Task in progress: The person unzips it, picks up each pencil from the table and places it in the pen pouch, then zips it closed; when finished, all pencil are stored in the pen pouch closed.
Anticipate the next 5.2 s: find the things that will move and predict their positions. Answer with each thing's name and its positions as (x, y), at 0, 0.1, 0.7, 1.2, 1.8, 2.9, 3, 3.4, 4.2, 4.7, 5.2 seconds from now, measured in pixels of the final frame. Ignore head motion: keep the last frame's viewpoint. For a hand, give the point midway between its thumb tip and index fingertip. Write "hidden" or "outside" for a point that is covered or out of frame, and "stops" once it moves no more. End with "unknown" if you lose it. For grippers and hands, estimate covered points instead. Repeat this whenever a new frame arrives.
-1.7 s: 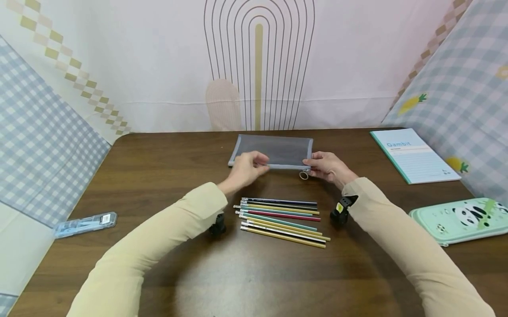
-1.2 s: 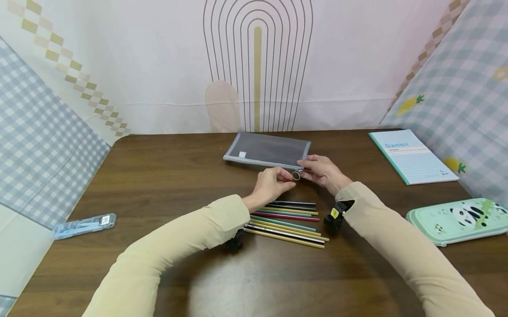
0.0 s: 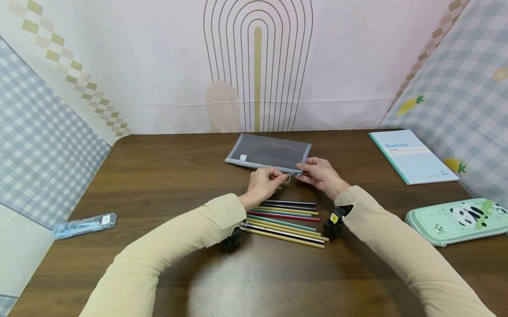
gray mesh zipper pen pouch: (268, 153) (269, 153) (277, 154) (283, 155) (285, 156) (277, 163) (274, 164) (272, 160) (273, 164) (269, 162) (258, 168)
left hand: (287, 179) (284, 178) (247, 170) (236, 169) (236, 172) (244, 163) (243, 163) (243, 162) (232, 157) (269, 170) (254, 166)
right hand: (300, 164) (301, 163) (313, 162) (320, 160) (322, 159) (319, 159) (320, 159) (296, 170) (293, 167) (286, 164) (280, 173)

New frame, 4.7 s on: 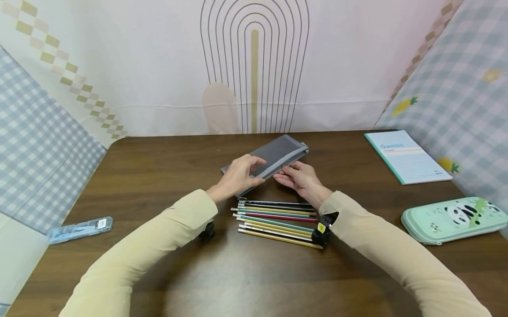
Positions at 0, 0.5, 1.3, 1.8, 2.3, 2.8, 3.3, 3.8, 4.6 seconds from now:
gray mesh zipper pen pouch: (267, 163) (255, 169) (217, 175) (217, 175) (217, 176) (226, 177) stops
dark blue pencil: (276, 203) (276, 203) (276, 203) (276, 200) (280, 177) (260, 181) (245, 179) (235, 178) hidden
left hand: (267, 172) (252, 167) (228, 172) (229, 173) (230, 172) (239, 174) (240, 174) (241, 174) (235, 173)
right hand: (284, 165) (277, 174) (278, 201) (278, 201) (282, 181) (260, 177) (247, 175) (250, 175) (277, 206)

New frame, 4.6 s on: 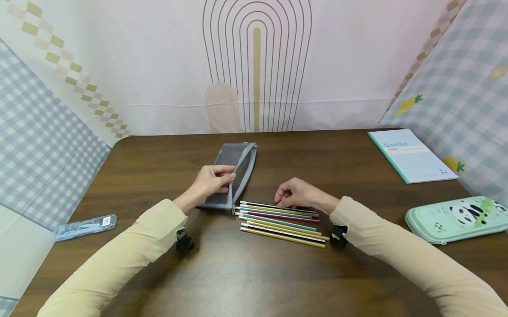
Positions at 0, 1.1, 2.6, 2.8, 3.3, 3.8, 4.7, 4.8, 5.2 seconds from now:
gray mesh zipper pen pouch: (229, 175) (227, 174) (236, 176) (235, 176) (235, 176) (234, 176) (239, 176) stops
black and white striped pencil: (279, 207) (281, 176) hidden hidden hidden hidden hidden hidden hidden
yellow pencil: (279, 211) (279, 211) (279, 211) (279, 211) (279, 211) (282, 211) (262, 183) (258, 182) (249, 177)
left hand: (237, 172) (236, 171) (243, 174) (243, 174) (241, 174) (240, 173) (246, 173) stops
right hand: (279, 205) (280, 176) (273, 198) (278, 206) (279, 210) (279, 209) (262, 176) (259, 175) (254, 173)

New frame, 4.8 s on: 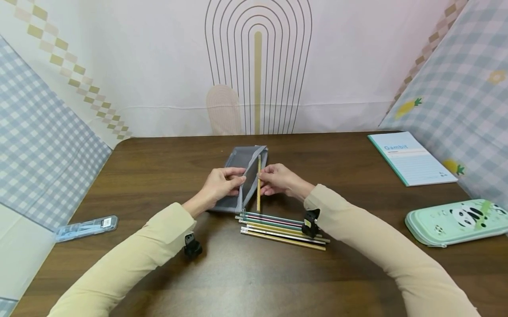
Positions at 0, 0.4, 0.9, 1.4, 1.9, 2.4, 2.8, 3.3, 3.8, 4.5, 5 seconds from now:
green pencil: (275, 217) (275, 217) (275, 217) (275, 217) (276, 218) (276, 216) (283, 206) (279, 191) (251, 180) hidden hidden
right hand: (260, 176) (254, 175) (271, 197) (279, 215) (280, 217) (285, 215) (290, 206) (281, 192) (252, 178) (259, 184) (281, 214)

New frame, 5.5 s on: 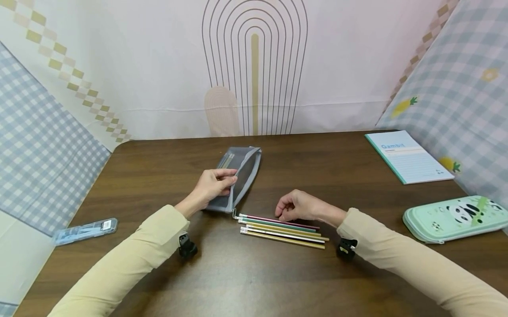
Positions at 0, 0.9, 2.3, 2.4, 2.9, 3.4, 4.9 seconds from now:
red pencil: (279, 221) (281, 218) (243, 181) (241, 181) hidden hidden hidden
teal pencil: (277, 225) (277, 225) (277, 225) (277, 225) (277, 225) (277, 225) (290, 203)
right hand: (281, 219) (284, 217) (245, 176) (246, 175) (272, 196) (283, 222) (297, 205)

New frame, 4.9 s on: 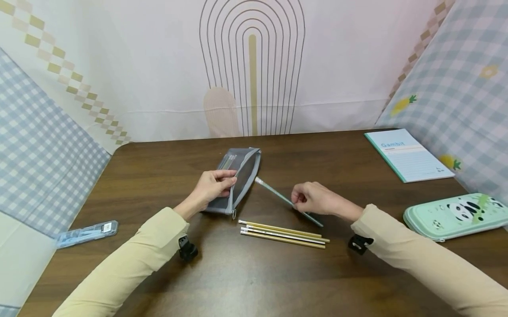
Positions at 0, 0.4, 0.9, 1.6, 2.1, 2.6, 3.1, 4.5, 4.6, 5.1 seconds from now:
teal pencil: (289, 203) (270, 189) (248, 182) hidden hidden hidden hidden hidden hidden hidden
yellow pencil: (280, 228) (280, 228) (280, 228) (280, 228) (280, 228) (280, 228) (281, 227) (253, 185) (250, 184) hidden
right hand: (296, 205) (272, 191) (250, 181) (253, 184) (280, 220) (283, 227) (284, 227) (253, 182) (250, 180) (254, 183)

